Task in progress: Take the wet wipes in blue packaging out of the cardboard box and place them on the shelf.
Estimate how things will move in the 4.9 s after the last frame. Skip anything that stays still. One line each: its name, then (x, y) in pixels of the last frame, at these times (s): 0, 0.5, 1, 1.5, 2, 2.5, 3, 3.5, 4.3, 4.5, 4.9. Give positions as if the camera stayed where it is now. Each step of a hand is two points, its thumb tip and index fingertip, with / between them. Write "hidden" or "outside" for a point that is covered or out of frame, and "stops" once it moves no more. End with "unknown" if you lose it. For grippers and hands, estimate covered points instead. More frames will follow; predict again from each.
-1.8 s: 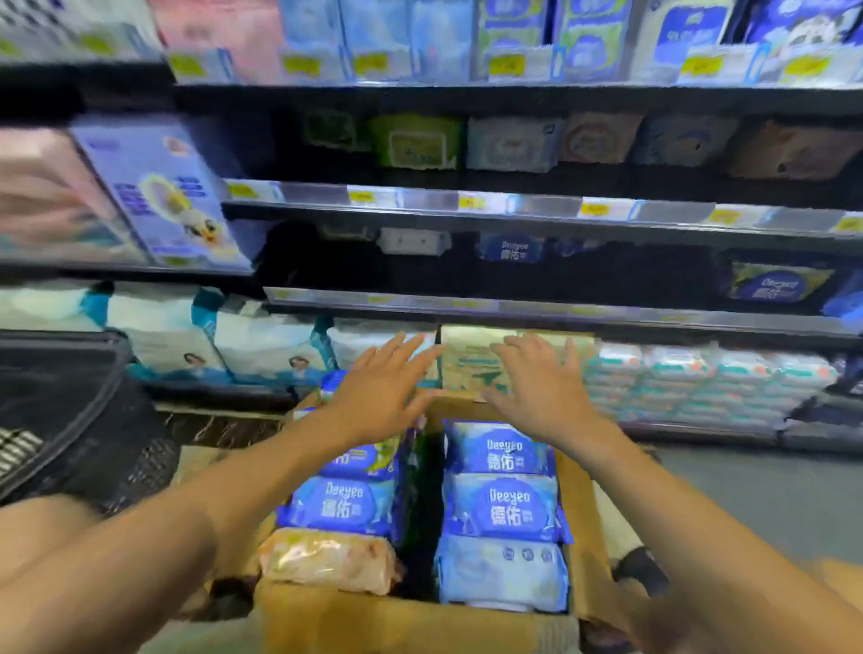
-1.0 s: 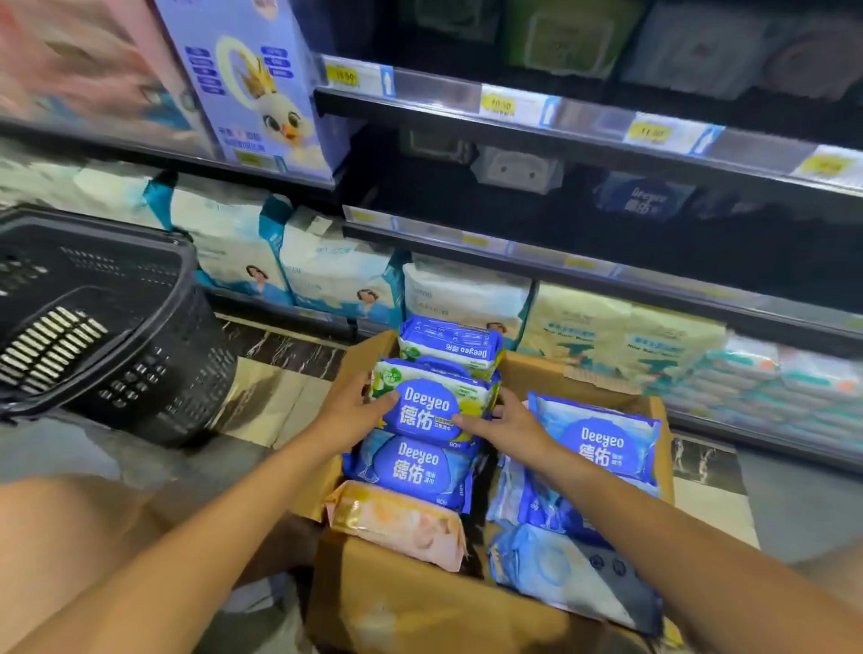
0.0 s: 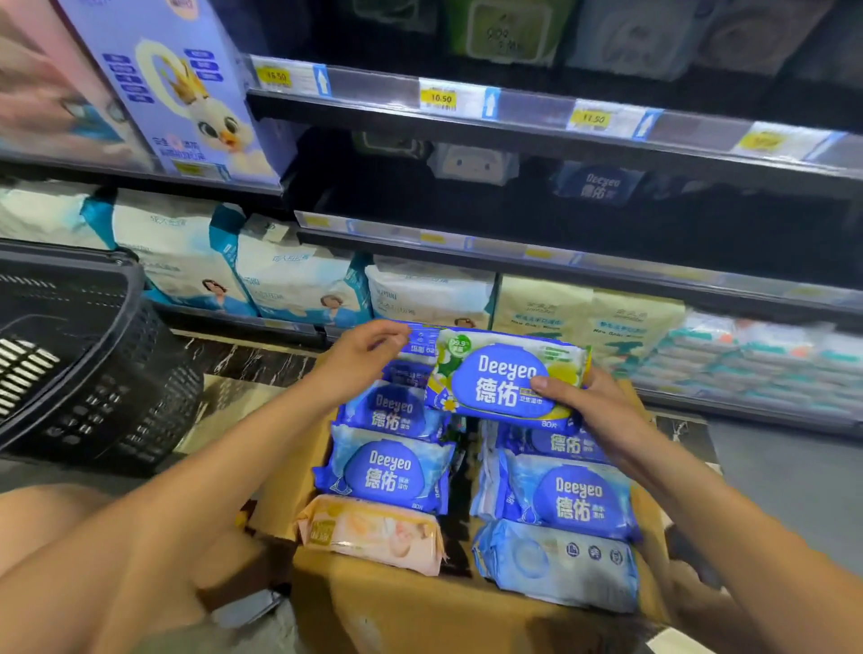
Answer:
green and blue Deeyeo wipes pack: (507, 379) (563, 400) (562, 389) (587, 409) (775, 354) outside outside outside outside outside outside
green and blue Deeyeo wipes pack: (419, 345) (431, 349) (440, 326) (422, 407) (675, 321) outside outside outside outside outside outside
left hand: (404, 338)/(412, 332) (403, 378)/(404, 311) (418, 344)/(410, 301) (400, 401)/(382, 360) (626, 322)/(580, 293) (788, 283)/(762, 236) (821, 259)/(789, 243) (813, 271)/(797, 207) (824, 316)/(837, 272) (823, 302)/(836, 261) (828, 293)/(825, 257)
right hand: (538, 390)/(527, 371) (599, 403)/(589, 379) (606, 397)/(587, 373) (642, 429)/(618, 400) outside/(845, 359) outside outside outside outside outside outside

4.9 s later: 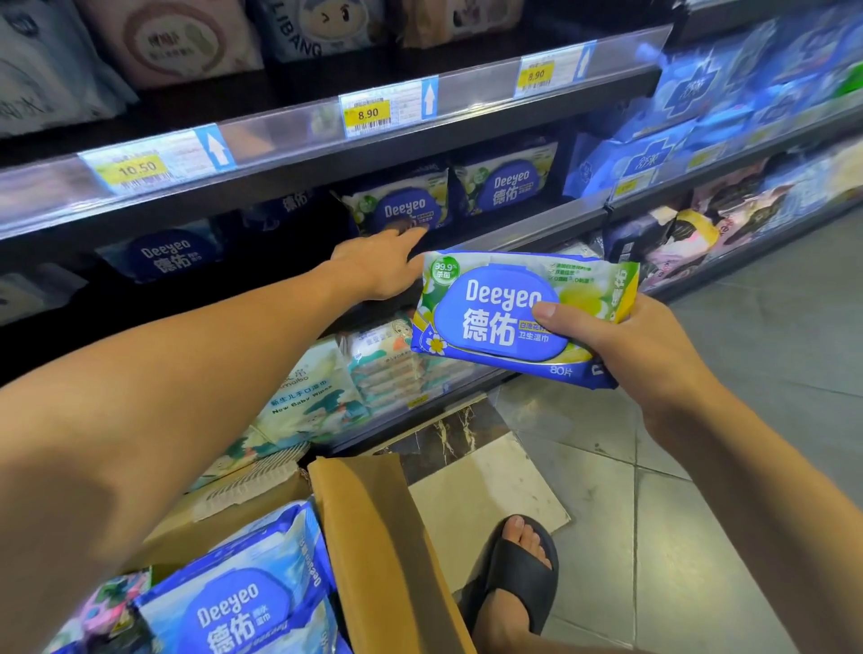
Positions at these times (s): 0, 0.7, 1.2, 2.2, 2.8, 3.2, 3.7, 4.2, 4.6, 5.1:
green and blue Deeyeo wipes pack: (522, 316) (471, 317) (407, 229) (412, 235) (409, 232) (412, 219) (403, 206) (400, 213) stops
green and blue Deeyeo wipes pack: (399, 204) (376, 197) (376, 197) (376, 197) (376, 197) hidden hidden hidden hidden hidden
left hand: (431, 261)/(420, 223) (361, 328)/(401, 322) (345, 269)/(352, 234) (350, 270)/(342, 249) (380, 287)/(388, 250) (382, 268)/(386, 230) (382, 249)/(379, 259) (375, 273)/(369, 240) (284, 350)/(279, 296) outside
right hand: (539, 308)/(542, 301) (480, 320)/(493, 299) (429, 250)/(447, 203) (440, 249)/(464, 202) (420, 277)/(426, 250) (417, 255)/(427, 224) (411, 241)/(421, 222) (388, 269)/(405, 235) (326, 326)/(335, 271) (55, 612)/(99, 471)

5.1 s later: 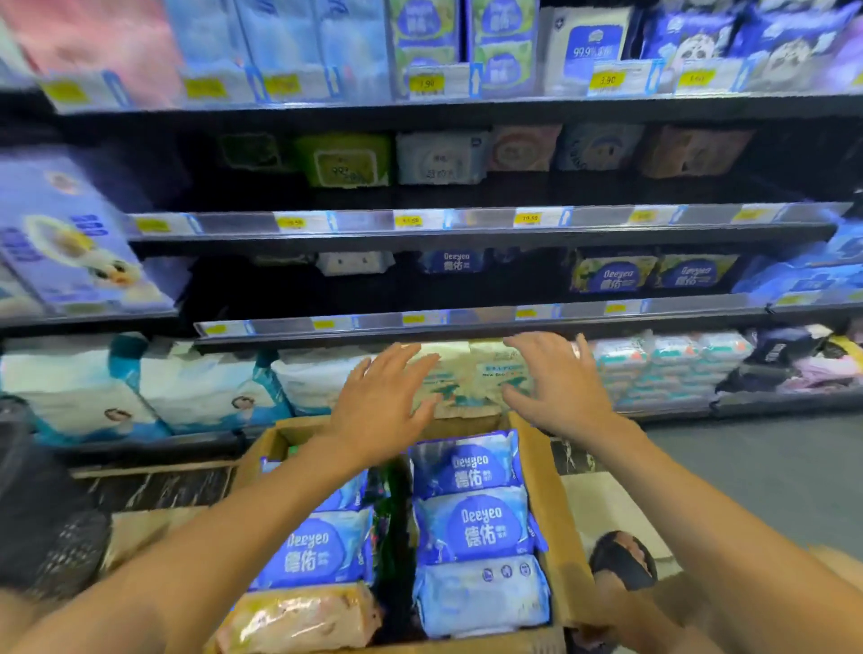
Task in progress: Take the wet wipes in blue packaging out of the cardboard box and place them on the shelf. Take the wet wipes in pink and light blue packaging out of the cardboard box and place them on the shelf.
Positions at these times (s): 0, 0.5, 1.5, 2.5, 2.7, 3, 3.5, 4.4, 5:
blue Deeyeo wipes pack: (475, 526) (475, 526) (463, 529) (426, 522) (416, 519) (397, 519) (363, 510) (365, 494) (360, 474)
blue Deeyeo wipes pack: (465, 463) (465, 463) (465, 463) (465, 463) (465, 463) (461, 466) (471, 472) (473, 479) (477, 466)
left hand: (433, 399)/(431, 360) (385, 522)/(387, 473) (413, 517)/(399, 494) (416, 522)/(403, 495) (411, 518)/(401, 496) (385, 512)/(371, 497) (353, 503)/(336, 495) (352, 489)/(338, 483) (350, 470)/(341, 465)
right hand: (504, 383)/(505, 341) (467, 505)/(461, 451) (479, 547)/(462, 482) (434, 547)/(419, 475) (429, 543)/(409, 467) (460, 468)/(463, 424) (480, 475)/(503, 413) (479, 494)/(493, 444) (472, 454)/(486, 447)

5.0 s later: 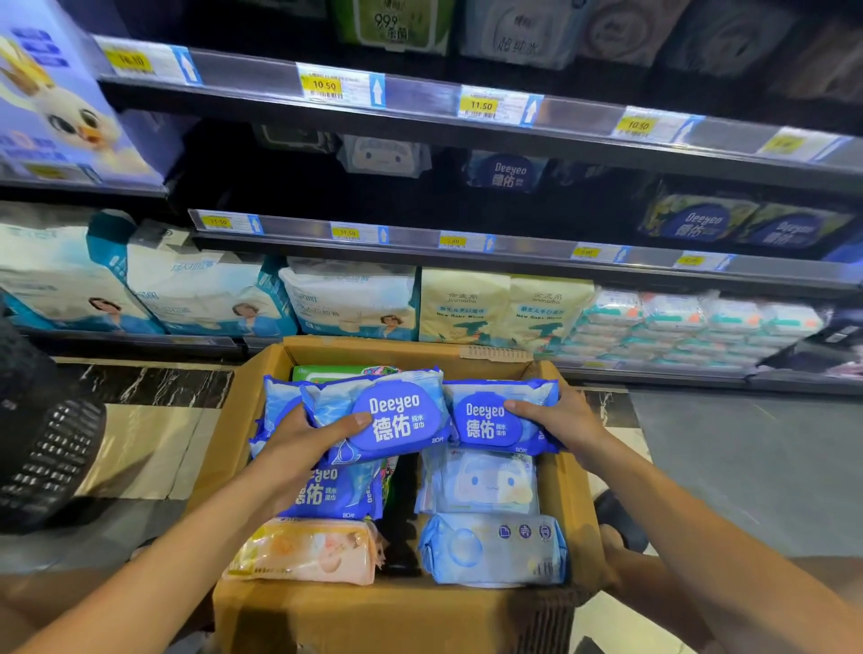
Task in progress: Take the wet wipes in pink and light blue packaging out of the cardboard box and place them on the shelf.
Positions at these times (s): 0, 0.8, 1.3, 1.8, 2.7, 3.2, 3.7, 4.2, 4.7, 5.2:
blue Deeyeo wipes pack: (379, 415) (408, 387) (559, 303) (608, 230) (612, 216) (616, 218) (621, 218) (623, 205) stops
blue Deeyeo wipes pack: (500, 415) (538, 385) (707, 322) (748, 324) (726, 314) stops
left hand: (372, 415)/(359, 405) (400, 373)/(384, 365) (527, 306)/(512, 297) (593, 234)/(568, 218) (593, 217)/(550, 222) (581, 230)/(538, 227) (599, 268)/(590, 231) (619, 250)/(595, 221) (618, 243)/(587, 221) (629, 261)/(619, 232)
right hand: (505, 408)/(519, 401) (540, 390)/(557, 377) (711, 328)/(729, 322) (756, 331)/(773, 328) (738, 319)/(745, 316) (729, 319)/(736, 312) stops

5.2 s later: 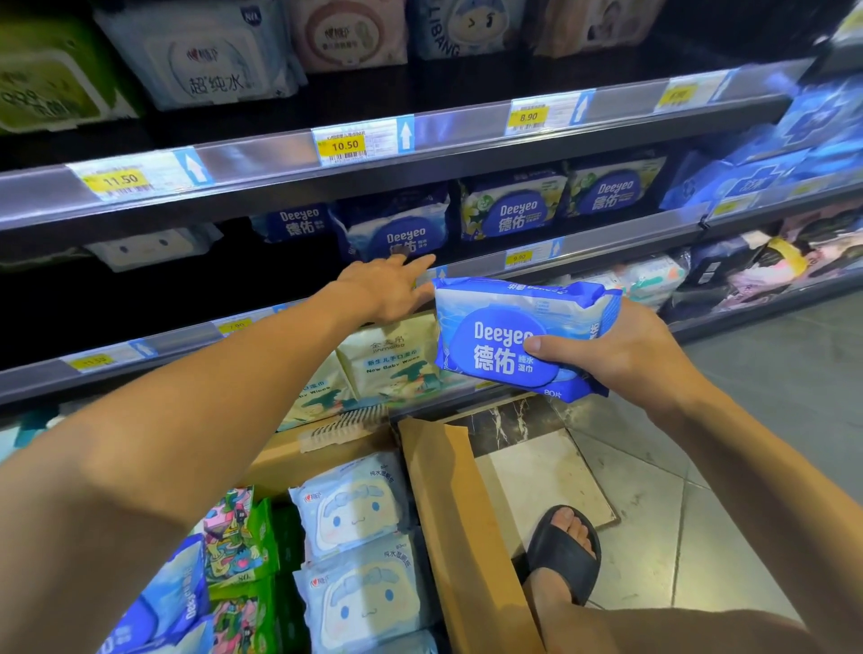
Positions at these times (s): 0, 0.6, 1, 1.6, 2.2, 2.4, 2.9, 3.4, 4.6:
blue Deeyeo wipes pack: (523, 337) (530, 334) (523, 331) (457, 311) (404, 229) (411, 228) (411, 254) (408, 249) (403, 226)
left hand: (439, 285)/(429, 251) (448, 262)/(429, 244) (431, 275)/(420, 243) (375, 328)/(401, 303) (332, 288)/(346, 231) (337, 288)/(353, 238) (370, 292)/(358, 259) (381, 327)/(385, 270) (386, 297)/(384, 241)
right hand: (525, 345)/(543, 328) (535, 341)/(557, 325) (527, 343)/(547, 325) (461, 328)/(493, 284) (425, 252)/(447, 193) (433, 242)/(466, 200) (437, 266)/(464, 221) (423, 308)/(429, 268) (401, 275)/(427, 245)

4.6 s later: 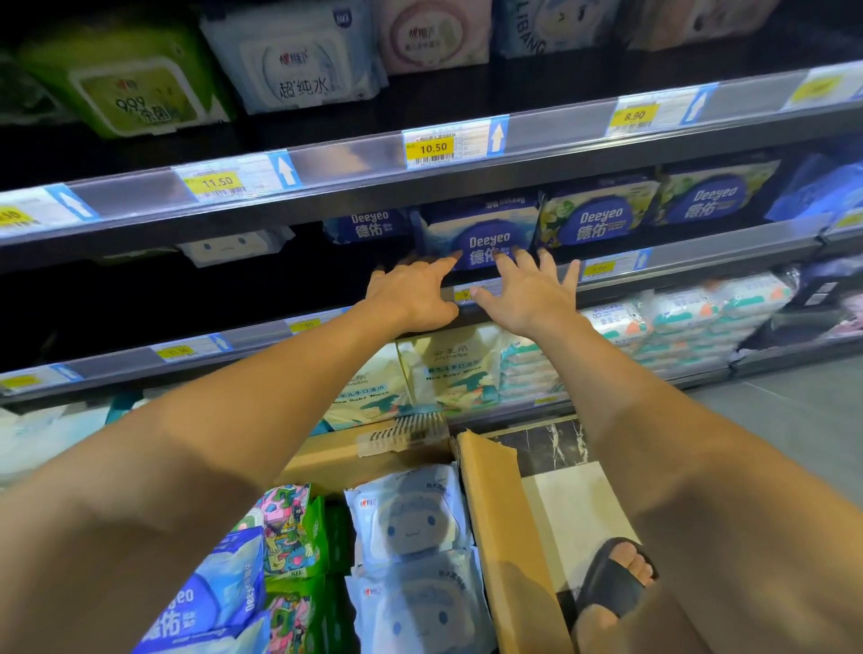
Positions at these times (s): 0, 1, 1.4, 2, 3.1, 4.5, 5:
blue Deeyeo wipes pack: (222, 643) (222, 643) (222, 643) (257, 647) (241, 643) (391, 544) (401, 535)
left hand: (456, 305)/(456, 246) (276, 448)/(280, 359) outside/(88, 546) outside/(79, 636) outside (170, 617)/(127, 585) (178, 632)/(146, 592)
right hand: (473, 283)/(500, 252) (361, 430)/(352, 367) (202, 644)/(216, 542) outside/(256, 621) outside (316, 605)/(347, 551) (344, 588)/(369, 537)

